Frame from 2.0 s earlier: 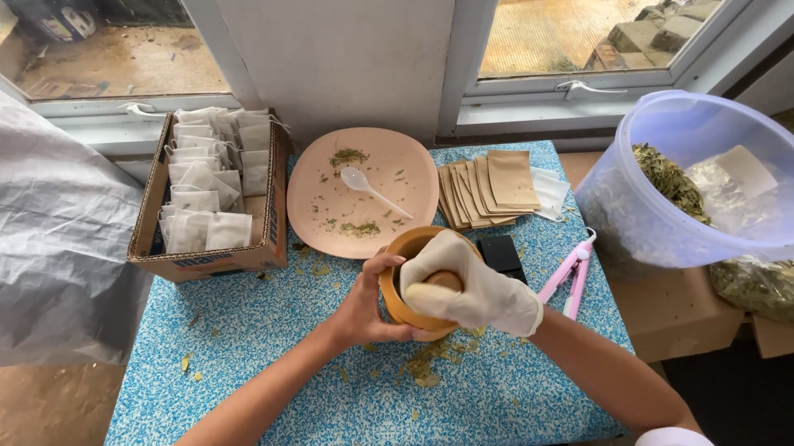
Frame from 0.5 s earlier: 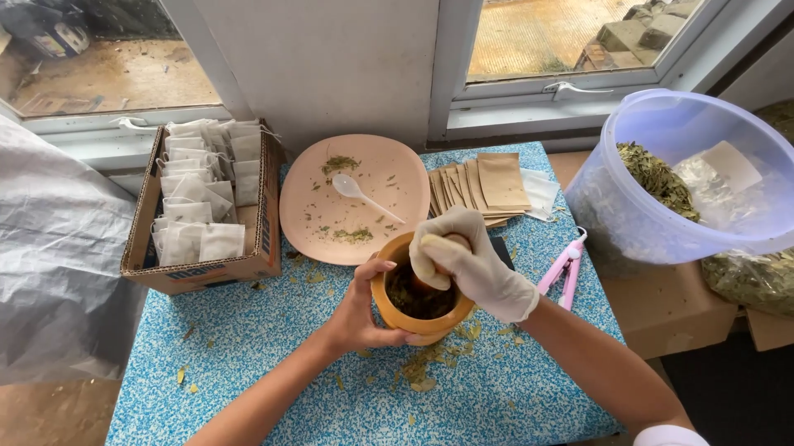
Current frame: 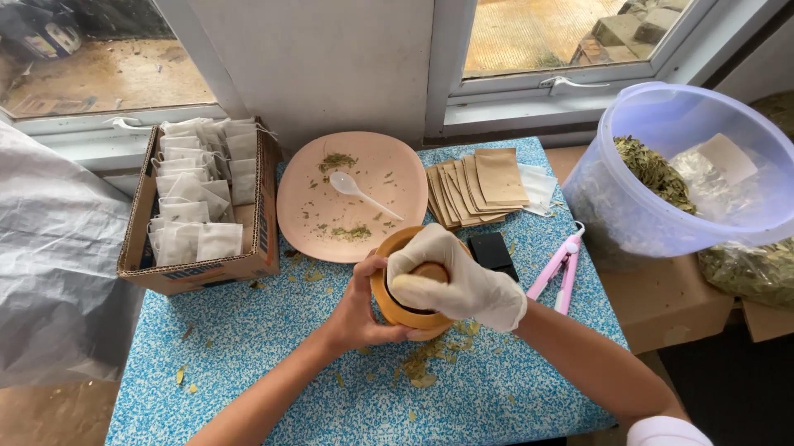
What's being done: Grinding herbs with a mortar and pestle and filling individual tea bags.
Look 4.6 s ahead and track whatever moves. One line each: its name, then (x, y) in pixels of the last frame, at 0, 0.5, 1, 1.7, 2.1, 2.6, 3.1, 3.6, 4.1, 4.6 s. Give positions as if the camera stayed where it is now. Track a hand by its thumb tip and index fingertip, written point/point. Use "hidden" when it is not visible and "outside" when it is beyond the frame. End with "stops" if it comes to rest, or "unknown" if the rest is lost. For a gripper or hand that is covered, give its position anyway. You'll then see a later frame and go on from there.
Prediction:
wooden pestle: (427, 276) (418, 295) (434, 254) (438, 247) (453, 253) (445, 278) (444, 271) (436, 265) stops
right hand: (382, 286)/(408, 307) (379, 306)/(397, 327) (404, 219)/(414, 252) (445, 169)/(457, 217) (470, 160)/(485, 207) (407, 259)/(449, 314) (439, 201)/(458, 260) (433, 186)/(442, 246) (424, 221)/(438, 285) (449, 190)/(443, 255)

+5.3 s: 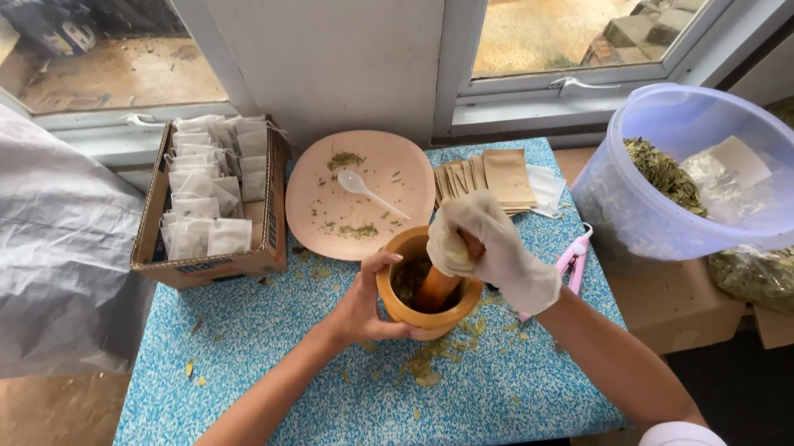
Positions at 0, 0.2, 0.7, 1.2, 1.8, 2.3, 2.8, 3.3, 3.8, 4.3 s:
wooden pestle: (449, 269) (444, 264) (447, 272) (437, 282) (445, 269) (449, 276) (435, 278) (432, 277) (444, 289) (431, 291)
right hand: (442, 202)/(462, 259) (440, 225)/(452, 287) (438, 200)/(459, 260) (412, 289)/(447, 332) (423, 266)/(463, 313) (420, 269)/(462, 311) (419, 279)/(452, 325) (446, 252)/(470, 315) (428, 247)/(469, 308) (382, 291)/(430, 322)

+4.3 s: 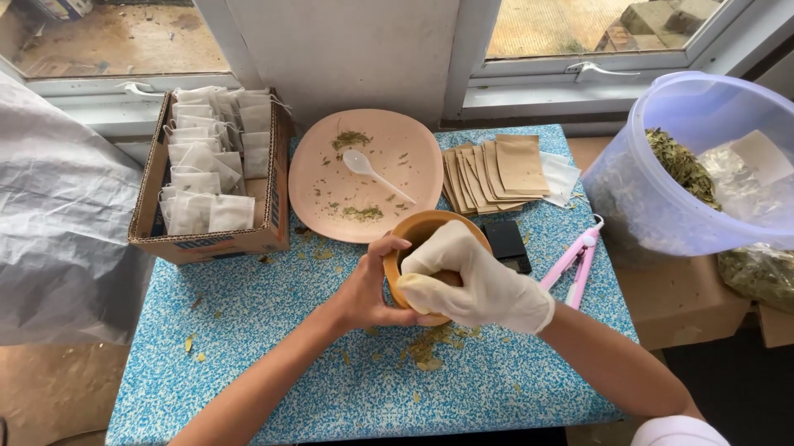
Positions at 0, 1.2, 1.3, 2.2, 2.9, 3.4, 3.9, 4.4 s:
wooden pestle: (443, 278) (451, 245) (449, 243) (450, 270) (452, 276) (461, 264) (450, 245) (443, 248)
right hand: (392, 276)/(441, 310) (456, 160)/(470, 216) (445, 178)/(464, 243) (408, 272)/(450, 308) (408, 260)/(456, 305) (454, 212)/(487, 267) (428, 206)/(453, 272) (438, 179)/(449, 239)

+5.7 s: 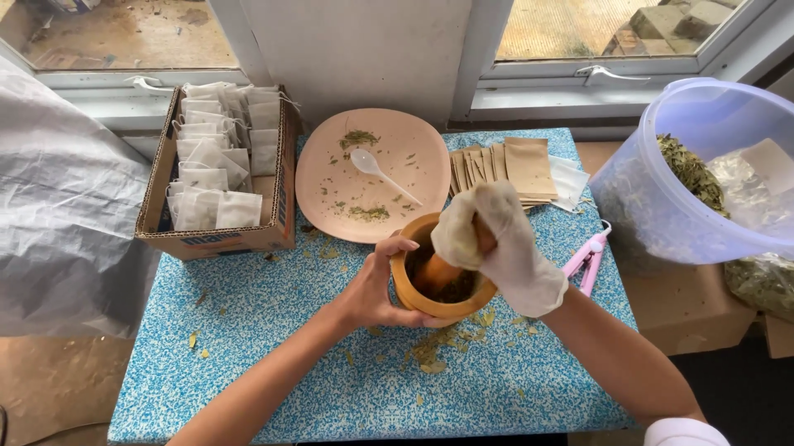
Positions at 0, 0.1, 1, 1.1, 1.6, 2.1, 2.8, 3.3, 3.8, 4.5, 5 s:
wooden pestle: (454, 258) (461, 254) (458, 263) (459, 264) (459, 258) (459, 274) (456, 260) (460, 275) (462, 247) (458, 248) (455, 257)
right hand: (490, 182)/(474, 253) (481, 172)/(481, 236) (461, 220)/(478, 281) (446, 246)/(466, 299) (471, 194)/(496, 251) (447, 224)/(469, 285) (466, 190)/(476, 254) (424, 268)/(464, 312) (469, 178)/(466, 249) (476, 179)/(467, 254) (454, 183)/(463, 227)

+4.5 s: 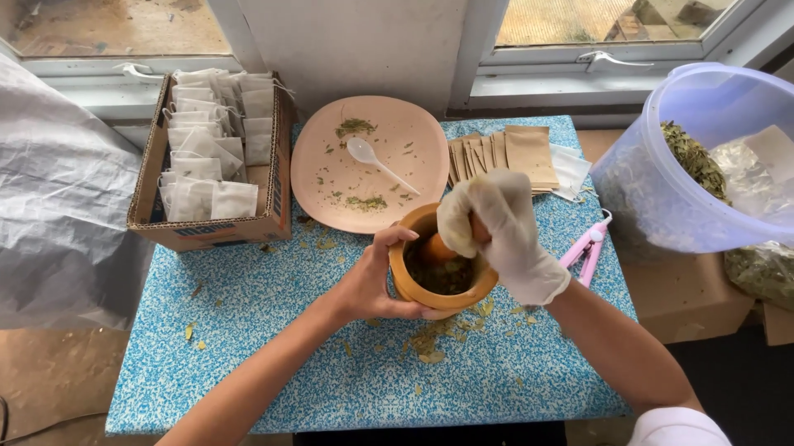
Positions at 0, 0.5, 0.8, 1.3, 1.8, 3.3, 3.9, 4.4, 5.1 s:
wooden pestle: (455, 239) (453, 248) (466, 244) (450, 244) (455, 251) (462, 261) (455, 258) (452, 269) (455, 247)
right hand: (475, 168)/(465, 245) (452, 172)/(460, 218) (446, 219)/(473, 276) (468, 174)/(462, 247) (479, 171)/(464, 257) (484, 291)/(465, 314) (501, 180)/(460, 271) (510, 277)/(457, 313) (463, 195)/(458, 263)

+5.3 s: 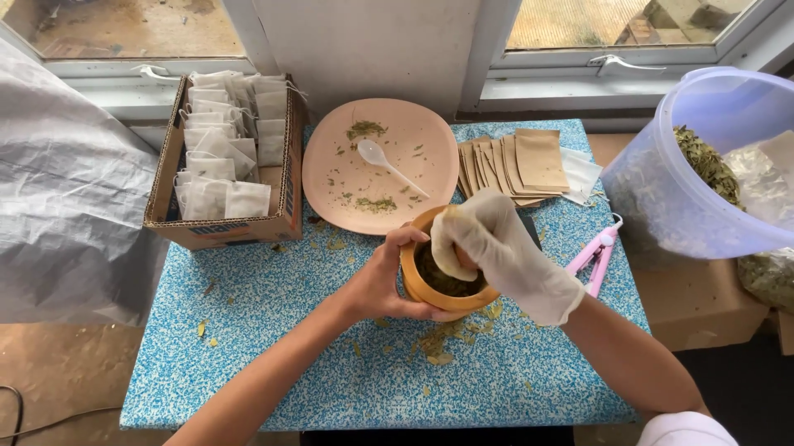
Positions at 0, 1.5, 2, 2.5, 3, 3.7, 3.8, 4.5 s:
wooden pestle: (463, 258) (469, 234) (471, 270) (468, 268) (482, 268) (468, 240) (477, 242) (493, 248)
left hand: (433, 316)/(418, 244) (433, 319)/(417, 244) (432, 316)/(415, 243) (437, 319)/(420, 242) (436, 316)/(418, 243) (435, 314)/(418, 244) (437, 314)/(419, 244) (439, 314)/(422, 220)
right hand: (444, 204)/(462, 281) (549, 155)/(510, 235) (512, 307)/(481, 330) (458, 258)/(475, 303) (506, 226)/(496, 296) (513, 162)/(490, 234) (502, 158)/(491, 227) (477, 255)/(499, 204)

